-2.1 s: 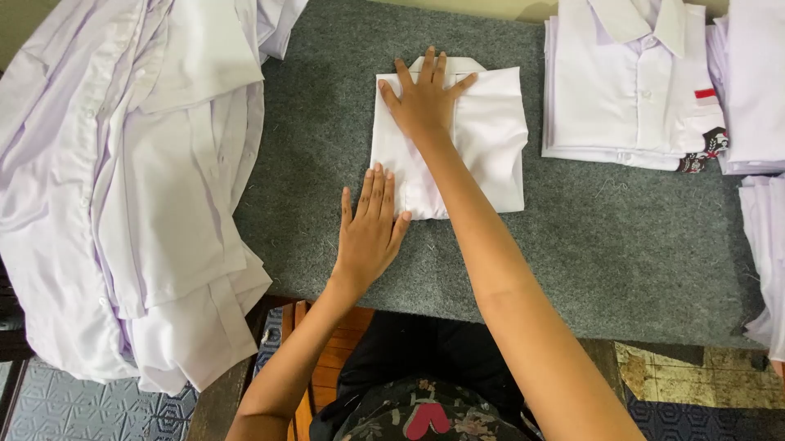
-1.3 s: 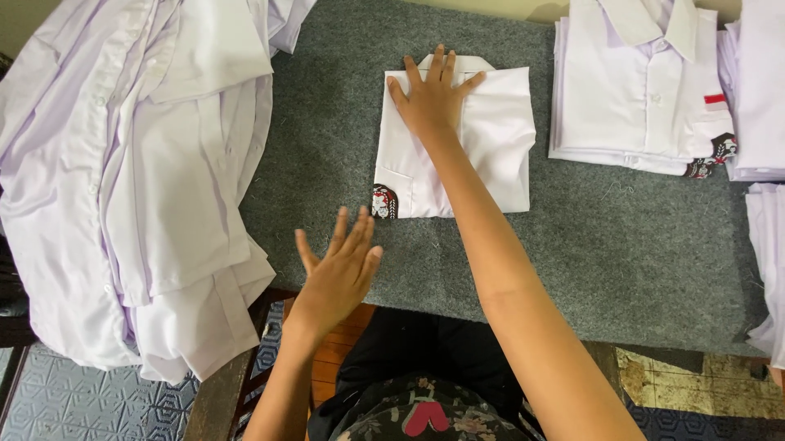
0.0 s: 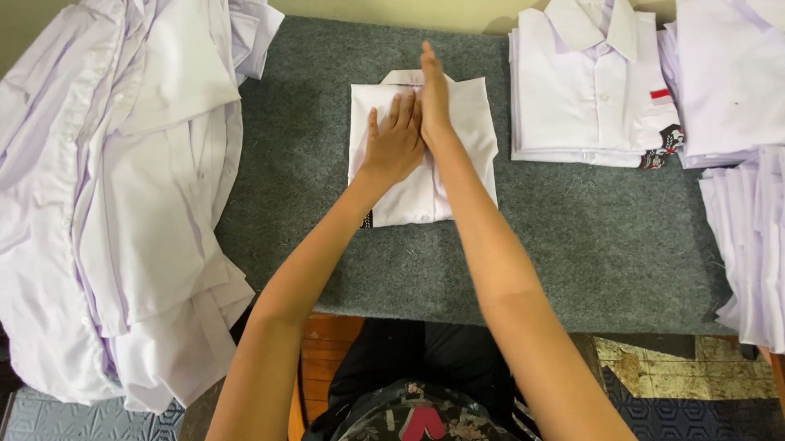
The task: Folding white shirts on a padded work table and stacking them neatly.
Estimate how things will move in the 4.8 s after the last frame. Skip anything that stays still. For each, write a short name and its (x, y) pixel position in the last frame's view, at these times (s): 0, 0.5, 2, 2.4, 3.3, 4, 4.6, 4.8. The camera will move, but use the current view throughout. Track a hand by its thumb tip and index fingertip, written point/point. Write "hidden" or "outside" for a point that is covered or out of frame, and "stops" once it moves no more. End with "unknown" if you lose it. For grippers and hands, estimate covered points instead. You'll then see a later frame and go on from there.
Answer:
left hand: (422, 134)/(419, 100) (453, 116)/(433, 94) (443, 119)/(437, 94) (443, 120)/(437, 95) (384, 101)/(396, 89) (353, 83)/(344, 80) (352, 80)/(348, 80) (362, 91)/(366, 78)
right hand: (424, 57)/(423, 39) (490, 127)/(481, 114) (497, 210)/(494, 195) (493, 212)/(495, 212) (482, 156)/(483, 163) (485, 86)/(484, 103) (487, 85)/(490, 95) (479, 82)/(481, 74)

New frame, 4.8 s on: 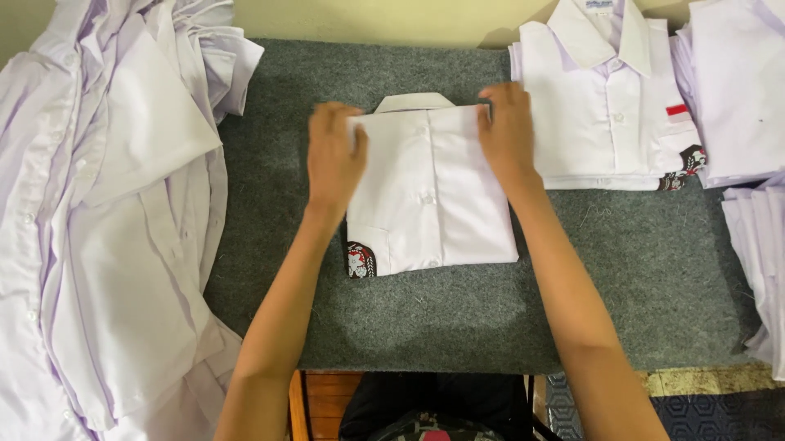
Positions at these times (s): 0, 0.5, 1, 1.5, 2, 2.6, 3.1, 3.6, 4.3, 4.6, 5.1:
left hand: (355, 128)/(358, 115) (396, 151)/(381, 115) (396, 147)/(375, 114) (374, 142)/(370, 110) (373, 142)/(369, 110) (426, 171)/(419, 131) (425, 173)/(419, 133) (427, 184)/(418, 145) (385, 150)/(381, 127) (363, 142)/(350, 120) (349, 136)/(336, 120)
right hand: (481, 106)/(483, 97) (434, 129)/(453, 100) (442, 140)/(454, 110) (361, 250)/(346, 210) (358, 287)/(334, 256) (437, 175)/(444, 137) (434, 175)/(444, 137) (437, 183)/(446, 150) (441, 234)/(459, 248) (431, 251)/(446, 255) (472, 217)/(471, 222)

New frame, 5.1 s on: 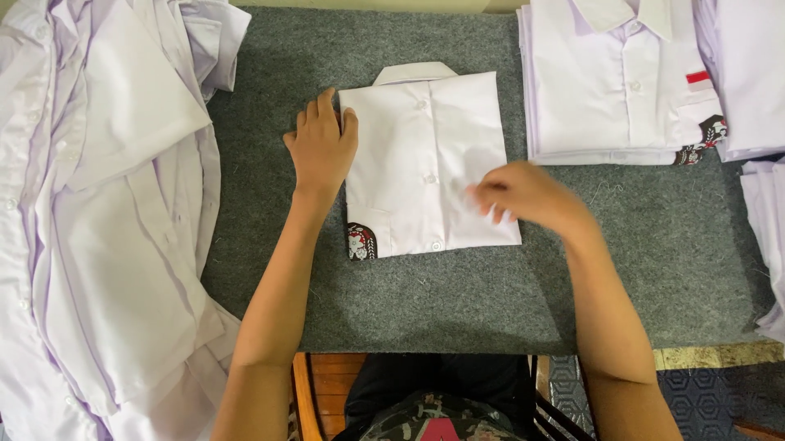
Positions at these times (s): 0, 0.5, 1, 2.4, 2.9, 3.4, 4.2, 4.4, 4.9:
folded white shirt with flag patch: (427, 162) (427, 162) (427, 162) (427, 162) (427, 162) (427, 162) (426, 162) (427, 160) (292, 175)
left hand: (347, 113)/(333, 96) (346, 114)/(335, 102) (349, 118)/(337, 105) (348, 118)/(337, 104) (348, 118)/(337, 105) (391, 129)/(380, 94) (364, 141)/(348, 160) (375, 127)/(367, 130) (303, 120)/(289, 87)
right hand: (476, 196)/(475, 202) (528, 148)/(533, 151) (396, 249)/(393, 228) (398, 241)/(405, 236) (397, 235)/(396, 213) (458, 153)/(452, 121) (483, 132)/(489, 112) (479, 138)/(481, 115) (377, 240)/(356, 196)

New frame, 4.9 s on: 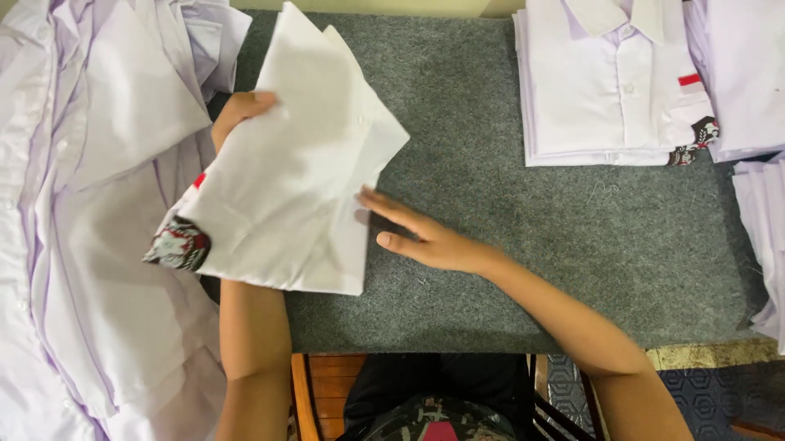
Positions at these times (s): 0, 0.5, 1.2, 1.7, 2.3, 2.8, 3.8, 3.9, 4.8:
folded white shirt with flag patch: (294, 172) (424, 199) (428, 217) (437, 209) (430, 181) stops
left hand: (306, 116)/(291, 83) (505, 135)/(462, 160) (488, 163)/(471, 170) (365, 184)/(335, 170) (349, 104)/(344, 106) (353, 102)/(348, 102) (374, 117)/(378, 98) (409, 137)/(406, 104) (366, 133)/(359, 110)
right hand: (379, 237)/(358, 193) (443, 151)/(394, 162) (498, 104)/(469, 117) (475, 121)/(475, 104) (505, 103)/(507, 87) (500, 108)/(495, 95) (483, 118)/(481, 94) (454, 137)/(459, 99) (501, 128)/(512, 111)

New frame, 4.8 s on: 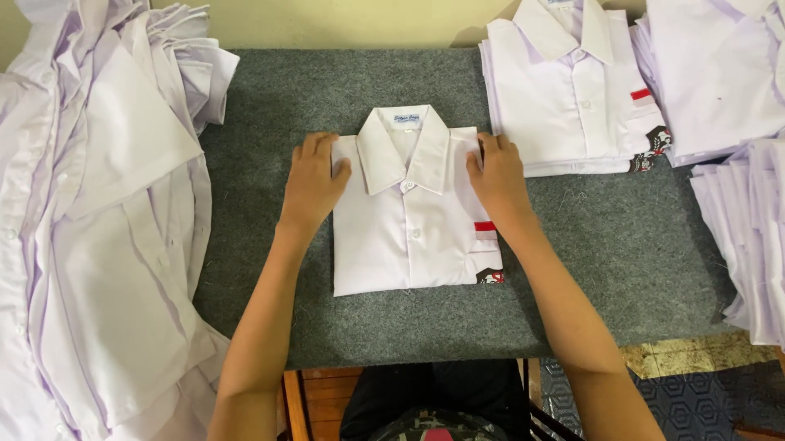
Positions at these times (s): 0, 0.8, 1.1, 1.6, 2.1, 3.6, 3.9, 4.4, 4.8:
folded white shirt with flag patch: (413, 205) (412, 204) (424, 168) (573, 78) (569, 78) stops
left hand: (346, 164)/(338, 144) (345, 170)/(339, 195) (350, 137)/(350, 140) (507, 39)/(498, 55) (506, 41)/(497, 58) (555, 62)/(555, 21) (547, 55)/(544, 23) (523, 185)/(526, 139) (422, 256)/(415, 219)
right hand: (471, 153)/(481, 138) (464, 158)/(480, 179) (494, 126)/(495, 138) (651, 21)/(669, 49) (641, 21)/(641, 43) (598, 75)/(614, 50) (599, 87)/(613, 58) (563, 131)/(582, 102) (419, 249)/(414, 218)

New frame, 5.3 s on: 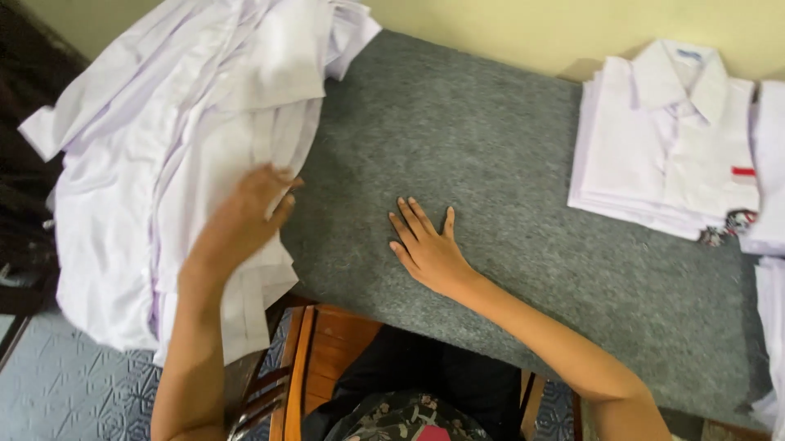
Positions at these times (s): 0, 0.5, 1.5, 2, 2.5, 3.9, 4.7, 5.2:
unfolded white button shirt: (147, 172) (147, 172) (157, 170) (207, 171) (292, 149) (464, 218) (437, 244) (458, 244)
left hand: (294, 202)/(294, 183) (188, 155)/(156, 140) (181, 149)/(183, 150) (360, 236)/(374, 239) (169, 162)/(148, 126) (293, 363)/(290, 317) (285, 356)/(291, 332) (339, 329)/(353, 309)
right hand: (392, 244)/(390, 217) (301, 214)/(298, 204) (276, 177)/(270, 173) (310, 103)/(277, 125) (420, 75)/(413, 49) unknown

